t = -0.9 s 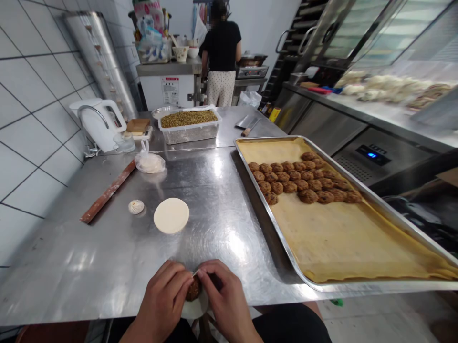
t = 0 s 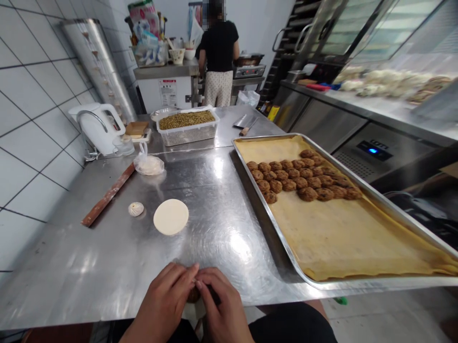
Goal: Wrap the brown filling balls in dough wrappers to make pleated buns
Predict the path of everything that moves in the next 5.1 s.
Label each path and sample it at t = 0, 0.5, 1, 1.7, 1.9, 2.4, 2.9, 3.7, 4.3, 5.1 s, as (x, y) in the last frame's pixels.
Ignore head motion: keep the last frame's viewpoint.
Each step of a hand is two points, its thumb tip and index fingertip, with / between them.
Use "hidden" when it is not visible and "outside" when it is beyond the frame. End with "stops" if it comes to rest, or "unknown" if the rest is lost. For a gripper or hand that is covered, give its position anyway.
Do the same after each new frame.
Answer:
round dough wrapper: (193, 307) (196, 298) (197, 299) (196, 304) (196, 300) (198, 301) (198, 303) (200, 300) (199, 295) (198, 303)
left hand: (189, 283)/(199, 276) (190, 283)/(196, 285) (190, 285)/(198, 281) (191, 289)/(200, 280) (188, 287)/(197, 286) (189, 289)/(199, 283) (191, 290)/(202, 280) (192, 291)/(203, 281) (192, 286)/(199, 284) (192, 292)/(202, 282)
right hand: (202, 281)/(193, 282) (198, 292)/(193, 281) (203, 285)/(197, 284) (203, 286)/(193, 284) (204, 284)/(198, 286) (205, 283)/(198, 289) (204, 288)/(194, 285) (206, 286)/(196, 285) (206, 302)/(197, 282) (204, 292)/(195, 289)

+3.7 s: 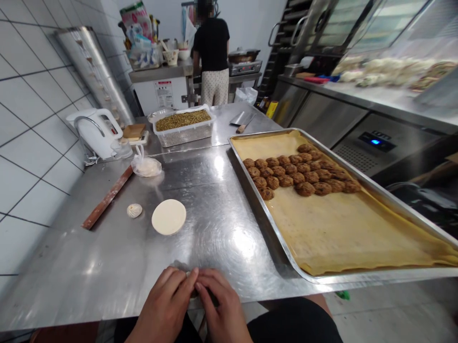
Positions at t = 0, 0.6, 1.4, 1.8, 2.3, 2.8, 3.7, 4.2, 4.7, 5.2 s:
round dough wrapper: (195, 297) (195, 292) (193, 300) (194, 298) (196, 303) (197, 303) (209, 327) (222, 336) (220, 333) (218, 330)
left hand: (188, 289)/(198, 279) (187, 284)/(194, 282) (187, 290)/(197, 280) (187, 292)/(197, 288) (189, 295)/(201, 284) (190, 294)/(202, 286) (197, 325)/(215, 320) (206, 341)/(226, 329) outside/(221, 340) outside/(214, 334)
right hand: (201, 283)/(191, 282) (201, 299)/(192, 279) (199, 289)/(191, 286) (200, 287)/(192, 289) (201, 292)/(193, 292) (203, 293)/(194, 292) (209, 285)/(200, 310) (219, 295)/(199, 300) (218, 297)/(198, 298) (215, 296)/(202, 312)

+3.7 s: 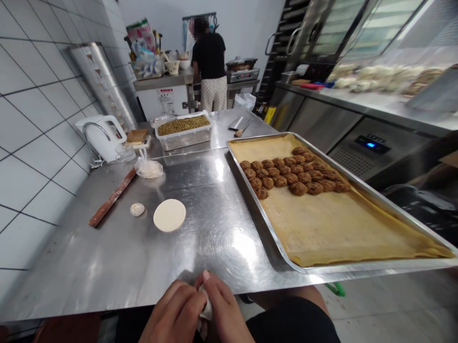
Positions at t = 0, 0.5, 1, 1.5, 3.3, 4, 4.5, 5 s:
round dough wrapper: (205, 305) (216, 312) (215, 309) (213, 308) (192, 281) (131, 224) stops
round dough wrapper: (169, 215) (169, 215) (169, 215) (169, 215) (169, 215) (173, 214) (182, 252) (191, 279)
left hand: (194, 303)/(210, 298) (202, 313)/(220, 303) (201, 316)/(215, 311) (201, 319)/(209, 309) (192, 285)/(188, 262) (170, 204)/(166, 199) (182, 238)/(177, 239) (192, 295)/(196, 287)
right hand: (205, 270)/(197, 293) (214, 278)/(197, 286) (213, 280)/(196, 284) (211, 279)/(199, 296) (206, 270)/(195, 261) (203, 262)/(202, 256) (214, 261)/(213, 241) (209, 288)/(202, 272)

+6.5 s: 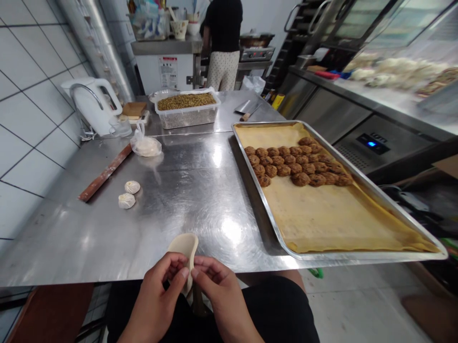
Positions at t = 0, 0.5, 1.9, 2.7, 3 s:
round dough wrapper: (183, 253) (181, 255) (172, 260) (179, 232) (201, 252)
round dough wrapper: hidden hidden (193, 262) (219, 198) (219, 198)
left hand: (188, 267)/(188, 266) (185, 270)/(186, 272) (182, 254)/(181, 248) (177, 252)/(188, 244) (182, 268)/(193, 260)
right hand: (193, 265)/(190, 259) (187, 269)/(187, 262) (189, 255)/(188, 259) (211, 227)/(192, 228) (212, 236)/(199, 228)

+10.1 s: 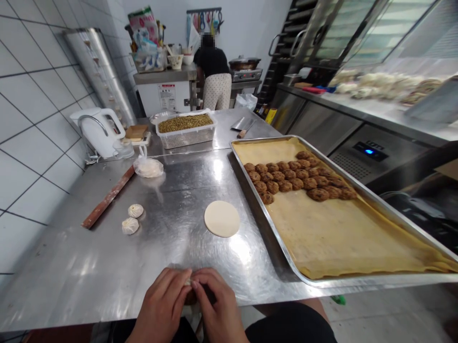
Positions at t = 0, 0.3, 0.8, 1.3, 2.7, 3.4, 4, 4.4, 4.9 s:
round dough wrapper: (190, 295) (191, 305) (191, 307) (192, 302) (189, 301) (192, 302) (190, 286) stops
left hand: (185, 286)/(194, 277) (183, 287)/(193, 281) (185, 288)/(195, 278) (185, 289)/(194, 285) (183, 291)/(194, 282) (184, 292)/(195, 284) (186, 294)/(196, 290) stops
right hand: (197, 282)/(190, 286) (197, 280)/(192, 286) (197, 283)/(189, 285) (197, 279)/(192, 287) (196, 294)/(186, 287) (199, 288)/(190, 287) (202, 289)/(195, 289) (201, 292)/(196, 290) (202, 289)/(198, 295)

